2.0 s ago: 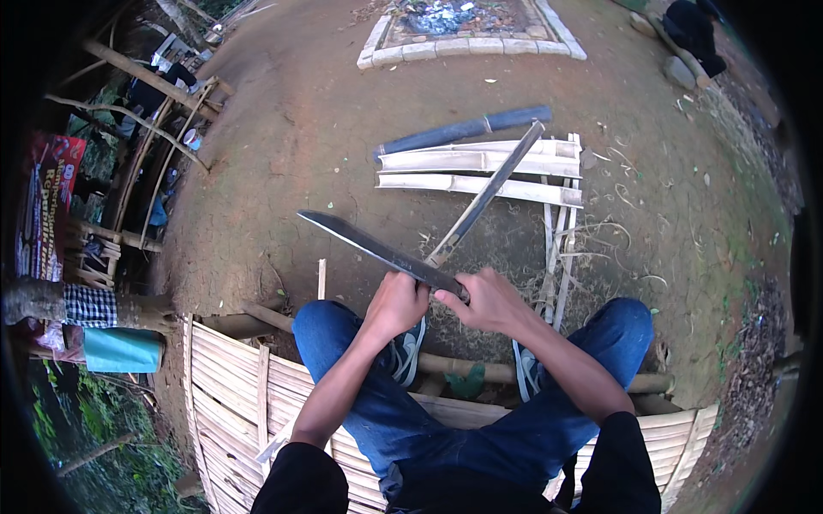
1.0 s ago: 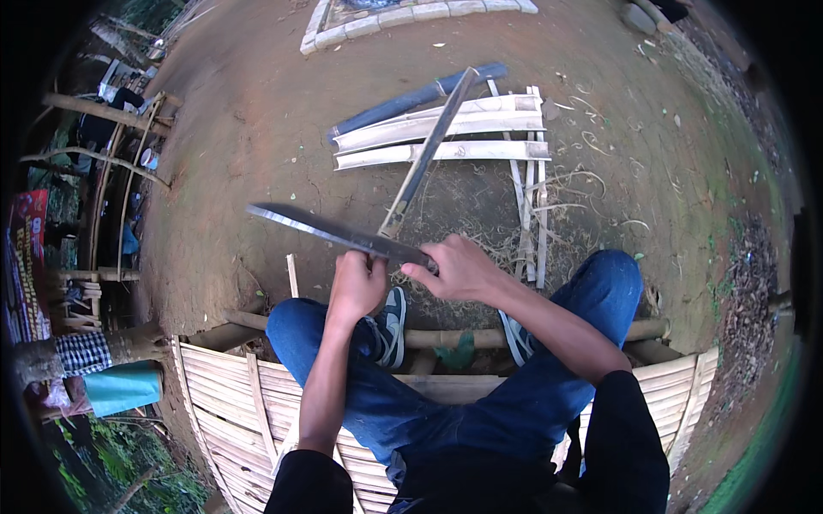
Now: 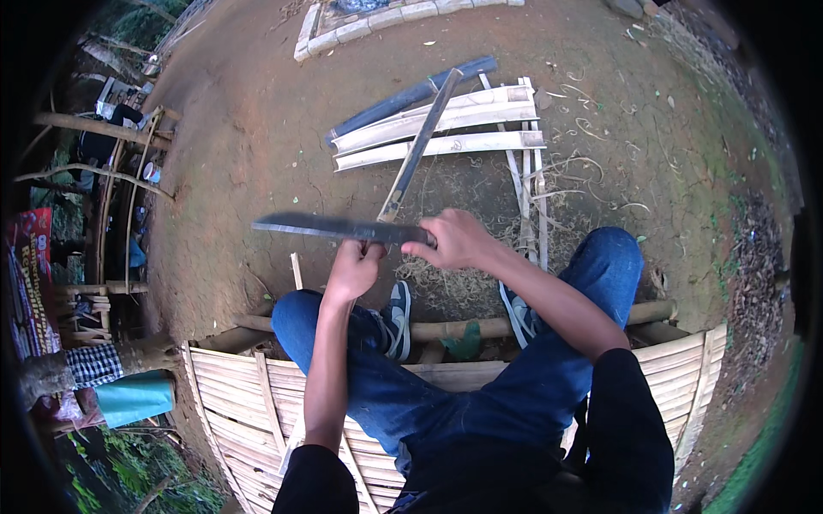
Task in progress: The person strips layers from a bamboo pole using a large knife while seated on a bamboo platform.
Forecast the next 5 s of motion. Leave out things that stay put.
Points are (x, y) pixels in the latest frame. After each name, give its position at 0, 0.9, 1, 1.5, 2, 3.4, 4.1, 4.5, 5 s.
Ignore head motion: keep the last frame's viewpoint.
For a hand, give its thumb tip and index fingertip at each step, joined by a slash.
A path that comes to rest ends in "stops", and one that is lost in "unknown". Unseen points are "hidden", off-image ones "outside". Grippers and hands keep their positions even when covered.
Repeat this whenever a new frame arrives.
large dark-bladed knife: (345, 229) (347, 220) (370, 171) (341, 232) (347, 206) stops
left hand: (384, 235)/(388, 244) (382, 239)/(384, 251) (383, 237)/(384, 249) (380, 246)/(384, 252) (379, 228)/(383, 247) (384, 236)/(378, 249) (384, 232)/(382, 246) (384, 233)/(381, 248) (383, 232)/(373, 257)
right hand: (406, 247)/(436, 244) (408, 237)/(436, 242) (414, 213)/(440, 232) (401, 258)/(431, 252) (404, 243)/(435, 244) (401, 248)/(432, 248) (399, 250)/(427, 259) stops

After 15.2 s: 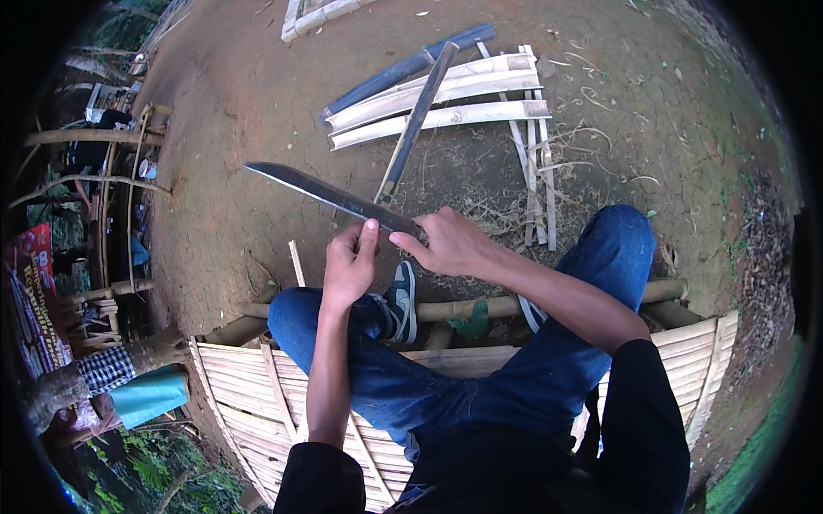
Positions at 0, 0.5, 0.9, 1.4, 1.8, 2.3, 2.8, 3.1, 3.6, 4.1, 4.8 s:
large dark-bladed knife: (334, 197) (336, 191) (337, 197) (336, 200) (333, 209) (332, 208) (333, 205) (333, 200) (342, 194) (327, 237) (377, 164)
left hand: (372, 220)/(376, 245) (369, 215)/(365, 248) (376, 216)/(365, 247) (376, 217)/(370, 246) (376, 218)/(371, 249) (379, 220)/(370, 250) (374, 219)/(373, 249) (373, 221)/(368, 251) (384, 228)/(372, 239) (380, 241)/(374, 238) (395, 237)/(381, 246)
right hand: (395, 238)/(430, 245) (394, 228)/(431, 231) (395, 234)/(436, 247) (396, 235)/(435, 249) (396, 240)/(433, 246) (395, 241)/(431, 247) (395, 236)/(430, 239) (393, 234)/(430, 241) (397, 234)/(432, 237) (394, 248)/(430, 247) (434, 207)/(461, 189)

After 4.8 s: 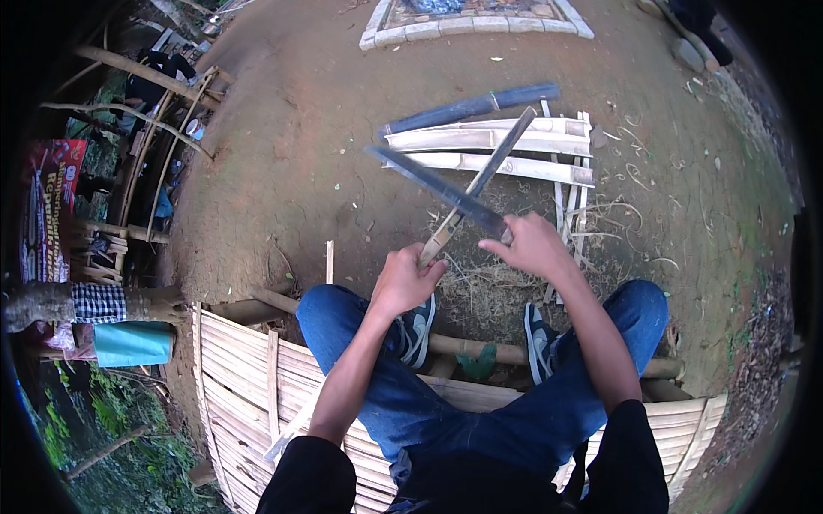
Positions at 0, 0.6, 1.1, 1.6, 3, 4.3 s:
large dark-bladed knife: (444, 191) (403, 226) (420, 190) (399, 218) (391, 238) (393, 229)
long narrow dark-skinned bamboo strip: (447, 229) (454, 217) (442, 219) (441, 213) (445, 216) (439, 213)
left hand: (444, 262)/(428, 267) (443, 252)/(432, 261) (426, 251)/(420, 264) (423, 249)/(420, 262) (433, 251)/(432, 260) (435, 269)/(418, 263)
right hand: (486, 244)/(511, 235) (464, 261)/(493, 260) (467, 235)/(494, 241) (457, 253)/(485, 250) (455, 259)/(481, 263) (460, 249)/(487, 244)

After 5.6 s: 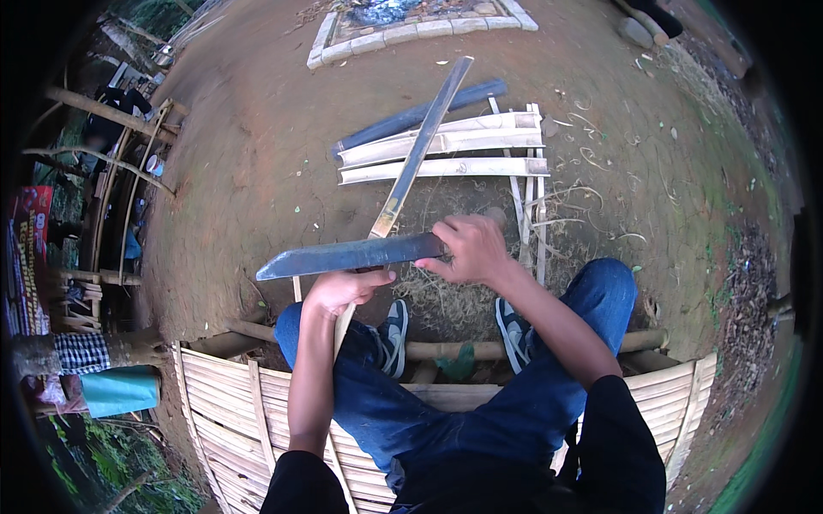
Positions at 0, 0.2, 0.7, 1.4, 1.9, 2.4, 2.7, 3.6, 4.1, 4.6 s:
large dark-bladed knife: (352, 254) (352, 266) (363, 229) (391, 204) (416, 188) (441, 171) (421, 204) (426, 185) (436, 175) (411, 224)
long narrow dark-skinned bamboo strip: (387, 217) (388, 226) (388, 215) (396, 227) (406, 226) (401, 226) (409, 235) (404, 224) (414, 230) (407, 249)
left hand: (391, 279)/(382, 266) (396, 278)/(387, 267) (396, 276)/(375, 274) (414, 266)/(388, 271) (422, 279)/(401, 267) (419, 289)/(390, 272) (425, 293)/(400, 278) (418, 280)/(392, 273) (420, 280)/(401, 270) (417, 274)/(403, 262)
right hand: (416, 267)/(446, 240) (414, 275)/(443, 245) (420, 256)/(447, 240) (446, 225)/(477, 205) (455, 219)/(479, 213) (463, 209)/(486, 207) (453, 239)/(475, 225) (466, 222)/(490, 218) (465, 209)/(494, 217) (472, 234)/(486, 223)

